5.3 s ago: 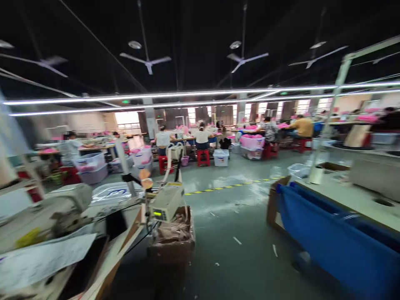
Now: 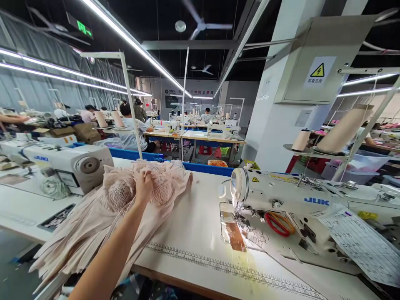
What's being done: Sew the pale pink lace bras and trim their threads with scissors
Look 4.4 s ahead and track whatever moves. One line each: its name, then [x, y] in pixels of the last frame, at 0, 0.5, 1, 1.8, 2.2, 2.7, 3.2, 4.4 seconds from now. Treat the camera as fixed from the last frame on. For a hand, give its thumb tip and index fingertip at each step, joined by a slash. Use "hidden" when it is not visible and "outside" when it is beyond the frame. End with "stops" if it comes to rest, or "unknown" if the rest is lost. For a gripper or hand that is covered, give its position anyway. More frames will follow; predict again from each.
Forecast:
single pale pink lace bra: [156, 190] [168, 239] [165, 250] [199, 224] [190, 216] [189, 218] [189, 216] [191, 213]
left hand: [152, 174]/[156, 175] [177, 189]/[176, 203] [159, 173]/[158, 177] [237, 236]/[229, 238] [225, 226]/[225, 231] [230, 252]/[233, 236] [231, 242]/[234, 231] [230, 232]/[231, 227]

